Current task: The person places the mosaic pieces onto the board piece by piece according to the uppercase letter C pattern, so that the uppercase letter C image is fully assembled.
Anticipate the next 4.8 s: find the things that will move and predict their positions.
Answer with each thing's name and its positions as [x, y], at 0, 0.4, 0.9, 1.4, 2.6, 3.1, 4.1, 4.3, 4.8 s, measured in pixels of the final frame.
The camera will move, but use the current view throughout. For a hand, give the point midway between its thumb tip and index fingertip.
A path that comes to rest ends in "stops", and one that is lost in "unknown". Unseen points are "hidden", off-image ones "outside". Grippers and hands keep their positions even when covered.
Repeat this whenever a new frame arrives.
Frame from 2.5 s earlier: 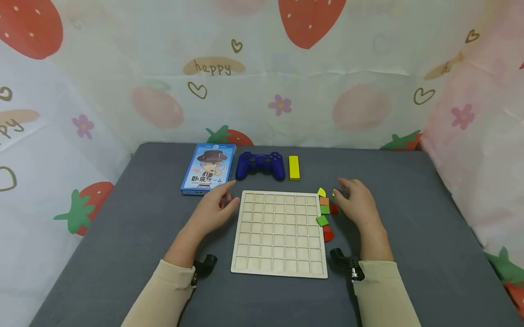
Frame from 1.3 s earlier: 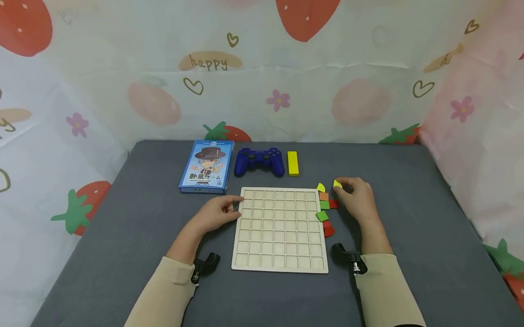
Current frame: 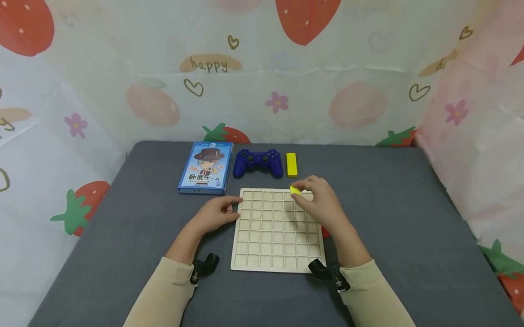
yellow quarter-circle tile: [295, 191] [288, 202] stops
red square tile: [332, 205] [332, 205] [332, 205] [332, 205] [332, 205] [332, 205] [334, 192] [331, 188] [312, 185]
right hand: [286, 191] [280, 201] [281, 202] [281, 202] [320, 189] [326, 202] [329, 191] [326, 188] [310, 186]

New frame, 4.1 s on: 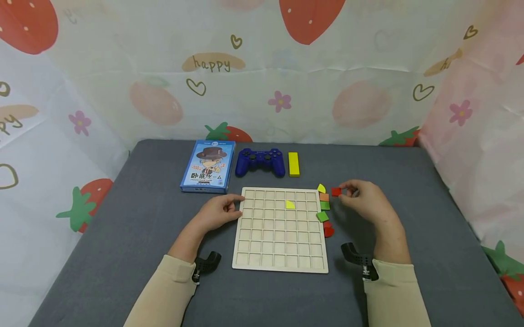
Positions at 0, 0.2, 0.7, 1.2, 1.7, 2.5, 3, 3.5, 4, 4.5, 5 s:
red square tile: [336, 192] [333, 188] [314, 185] [286, 194] [279, 200] stops
yellow quarter-circle tile: [321, 188] [321, 188] [321, 188] [321, 188] [321, 188] [321, 188] [321, 188] [321, 188] [328, 191] stops
right hand: [331, 191] [328, 188] [312, 185] [285, 194] [277, 198] [279, 200] [289, 190] [315, 185] [322, 188] [327, 188] [323, 189]

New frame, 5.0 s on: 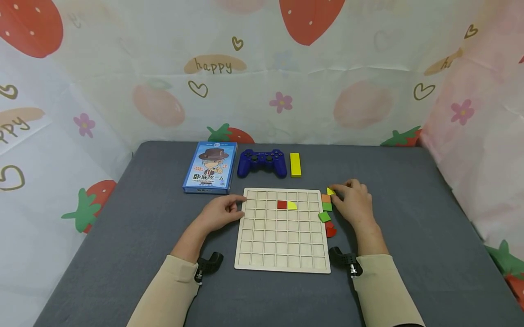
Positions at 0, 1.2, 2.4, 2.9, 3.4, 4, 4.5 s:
yellow quarter-circle tile: [330, 192] [337, 194] [337, 196] [335, 181] [319, 176] [288, 184] [274, 198]
right hand: [324, 190] [330, 190] [332, 193] [331, 182] [316, 177] [286, 184] [273, 195]

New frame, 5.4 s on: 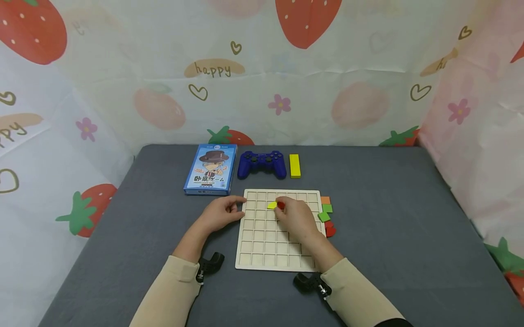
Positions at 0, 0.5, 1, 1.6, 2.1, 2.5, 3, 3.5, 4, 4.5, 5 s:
right hand: [272, 202] [268, 203] [269, 202] [269, 205] [267, 204] [267, 205] [272, 197] [294, 185] [312, 200] [319, 213] [319, 205]

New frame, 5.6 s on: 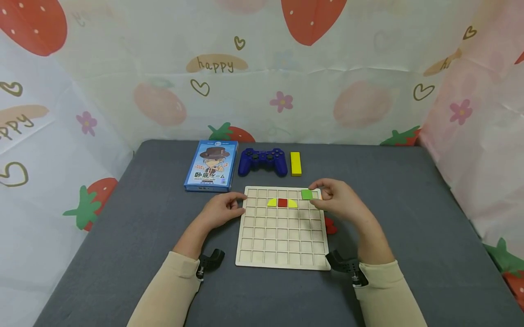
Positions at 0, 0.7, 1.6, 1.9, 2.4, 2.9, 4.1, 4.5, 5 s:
green square tile: [307, 194] [276, 204] [271, 211] stops
green square tile: [328, 206] [328, 206] [328, 206] [328, 206] [328, 206] [328, 206] [328, 207] [326, 196] [304, 198]
right hand: [303, 194] [274, 203] [270, 211] [270, 208] [288, 194] [313, 190] [324, 204] [322, 196] [302, 198]

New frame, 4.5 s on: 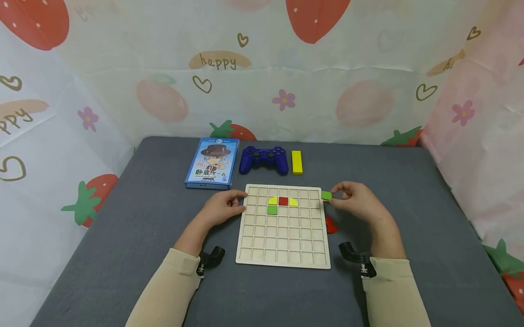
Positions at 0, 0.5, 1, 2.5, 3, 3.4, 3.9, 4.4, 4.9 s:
green square tile: [327, 195] [305, 196] [279, 212] [272, 220] stops
red quarter-circle tile: [329, 221] [329, 221] [329, 221] [329, 221] [329, 221] [329, 212] [331, 203] [319, 193] [292, 206]
right hand: [323, 195] [303, 197] [279, 212] [292, 203] [319, 207] [322, 208] [324, 202] [315, 194] [289, 207]

